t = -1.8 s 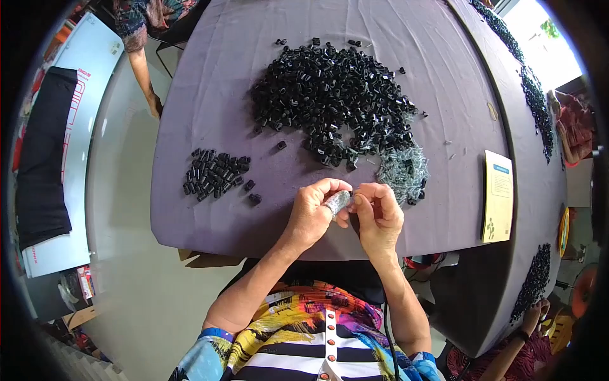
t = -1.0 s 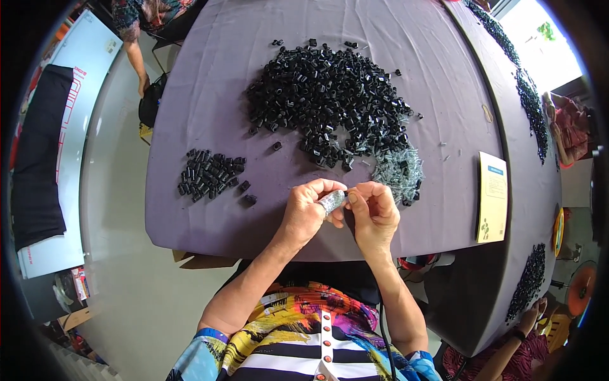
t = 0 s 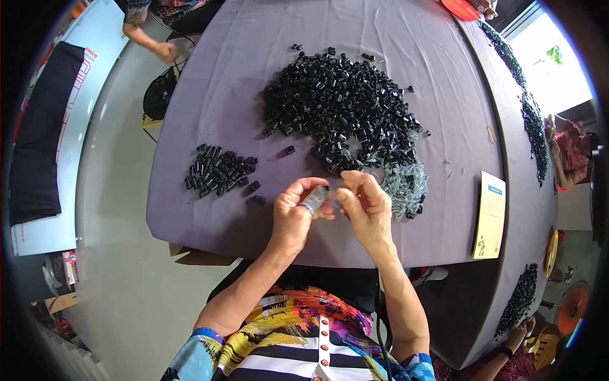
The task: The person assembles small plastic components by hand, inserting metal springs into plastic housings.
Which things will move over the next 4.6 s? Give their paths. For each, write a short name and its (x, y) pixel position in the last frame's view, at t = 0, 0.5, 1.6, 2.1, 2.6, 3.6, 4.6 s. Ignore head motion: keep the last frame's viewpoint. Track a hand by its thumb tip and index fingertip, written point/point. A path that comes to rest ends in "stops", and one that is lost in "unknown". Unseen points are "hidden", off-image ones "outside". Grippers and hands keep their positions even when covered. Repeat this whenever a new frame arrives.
black plastic housing: (288, 150) hidden (342, 203) (346, 202) (346, 202) hidden hidden
small black plastic insert: (326, 189) (295, 198) (338, 201) hidden hidden hidden hidden
left hand: (320, 193)/(327, 184) (290, 206)/(293, 193) (328, 206)/(337, 197) (336, 199)/(340, 194) (339, 204)/(343, 198) (337, 203)/(340, 203) (265, 180)/(264, 170)
right hand: (340, 192)/(343, 183) (299, 156)/(298, 154) (347, 205)/(344, 197) (348, 202)/(345, 194) (351, 211)/(352, 193) (349, 209)/(347, 200) (341, 214)/(341, 208)

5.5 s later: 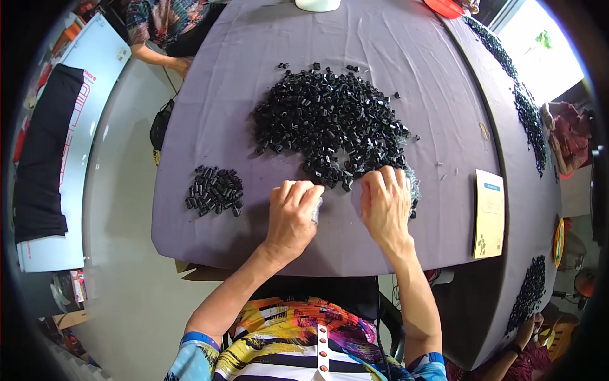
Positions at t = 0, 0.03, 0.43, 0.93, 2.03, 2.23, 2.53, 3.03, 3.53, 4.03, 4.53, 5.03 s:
small black plastic insert: hidden hidden hidden hidden hidden hidden hidden (334, 207) (337, 211) (338, 216) (314, 197) (316, 197)
left hand: (310, 204)/(318, 189) (311, 200)/(320, 183) (312, 179)/(321, 162) (320, 166)/(326, 156) (329, 159)/(332, 157) (335, 161)/(336, 163) (331, 163)/(336, 161) (327, 207)/(335, 196) (325, 212)/(332, 203) (328, 215)/(335, 210) (305, 199)/(309, 192) (309, 200)/(311, 191)
right hand: (364, 184)/(364, 180) (360, 186)/(360, 181) (339, 181)/(337, 175) (343, 199)/(343, 192) (339, 221)/(339, 214) (338, 222)/(338, 215) (338, 223)/(338, 217) (345, 213)/(346, 210) (344, 216)/(343, 211) (344, 219)/(349, 217) (335, 193)/(339, 183) (346, 180)/(344, 175)

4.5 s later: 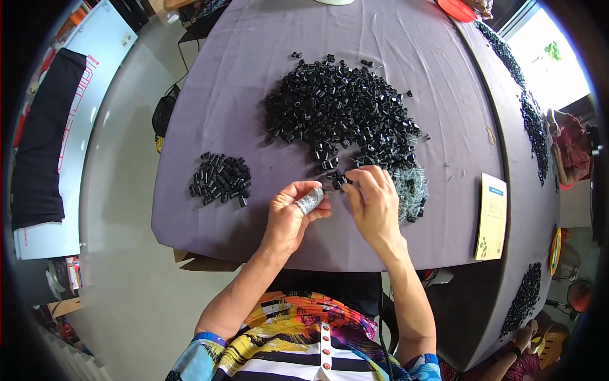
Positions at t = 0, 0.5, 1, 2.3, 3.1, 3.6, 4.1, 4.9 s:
small black plastic insert: (324, 190) (327, 191) (332, 192) (334, 194) (335, 193) (339, 196) hidden hidden
black plastic housing: hidden hidden (344, 193) (347, 194) (359, 193) (345, 196) hidden hidden
left hand: (315, 191)/(320, 185) (319, 193)/(321, 184) (325, 195)/(327, 187) (326, 196)/(329, 188) (327, 195)/(329, 187) (330, 199)/(333, 190) (335, 206)/(341, 196) (336, 211)/(341, 212)
right hand: (347, 187)/(351, 177) (358, 175)/(356, 170) (345, 197)/(344, 186) (346, 200)/(348, 189) (356, 195)/(359, 191) (347, 201)/(349, 195) (344, 210)/(344, 198) (346, 218)/(345, 206)

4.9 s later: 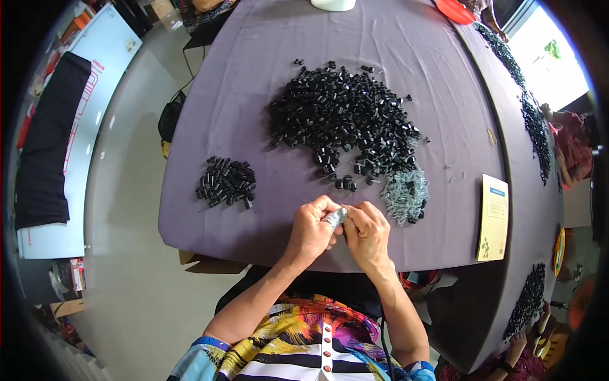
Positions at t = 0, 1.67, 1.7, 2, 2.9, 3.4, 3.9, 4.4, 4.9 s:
small black plastic insert: hidden hidden hidden hidden hidden hidden (355, 182) (353, 206) (353, 210)
left hand: (336, 213)/(341, 214) (301, 200)/(302, 195) (304, 201)/(305, 196) (330, 195)/(333, 190) (324, 139)/(332, 134) (348, 158)/(352, 156) (350, 180)/(351, 175) (342, 206)/(348, 202) (341, 209)/(348, 203)
right hand: (346, 219)/(345, 208) (378, 187)/(381, 185) (378, 187)/(381, 186) (382, 187)/(384, 185) (356, 222)/(358, 218) (357, 222)/(359, 218) (364, 220)/(363, 217) (359, 218)/(360, 215) (358, 217)/(358, 214)

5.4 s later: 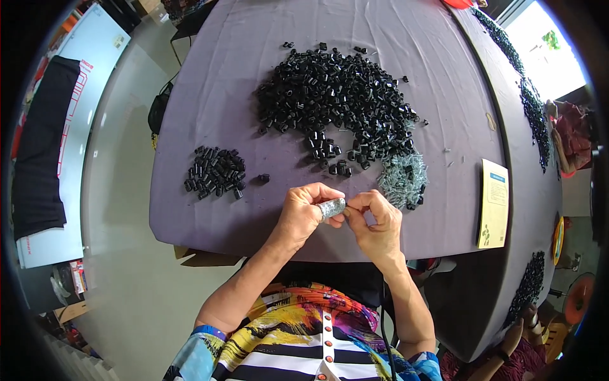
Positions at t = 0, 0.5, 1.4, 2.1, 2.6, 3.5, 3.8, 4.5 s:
small black plastic insert: (344, 203) (335, 190) (336, 190) hidden hidden hidden hidden hidden
black plastic housing: hidden (346, 169) (342, 190) hidden hidden hidden hidden hidden
left hand: (337, 202)/(342, 196) (323, 188)/(327, 181) (326, 192)/(330, 182) (337, 203)/(342, 200) (339, 201)/(341, 202) (340, 204)/(345, 199) (285, 190)/(288, 184) (279, 189)/(275, 176)
right hand: (351, 209)/(353, 204) (353, 176)/(353, 162) (342, 194)/(344, 185) (351, 210)/(345, 195) (350, 207)/(346, 196) (363, 208)/(359, 198) (365, 159)/(360, 150) (357, 150)/(359, 153)

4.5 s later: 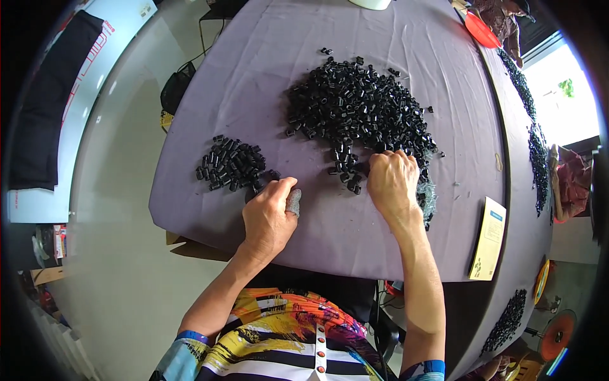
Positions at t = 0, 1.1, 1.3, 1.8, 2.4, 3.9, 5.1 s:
left hand: (294, 194)/(294, 180) (344, 145)/(349, 141) (358, 154)/(365, 152) (321, 139)/(324, 135) (345, 148)/(348, 146) (352, 211)/(362, 209) (344, 222)/(361, 215)
right hand: (376, 169)/(377, 173) (362, 214)/(366, 213) (362, 215)/(366, 214) (362, 215)/(365, 212) (360, 216)/(363, 213) (372, 215)/(371, 211) (363, 221)/(369, 213)

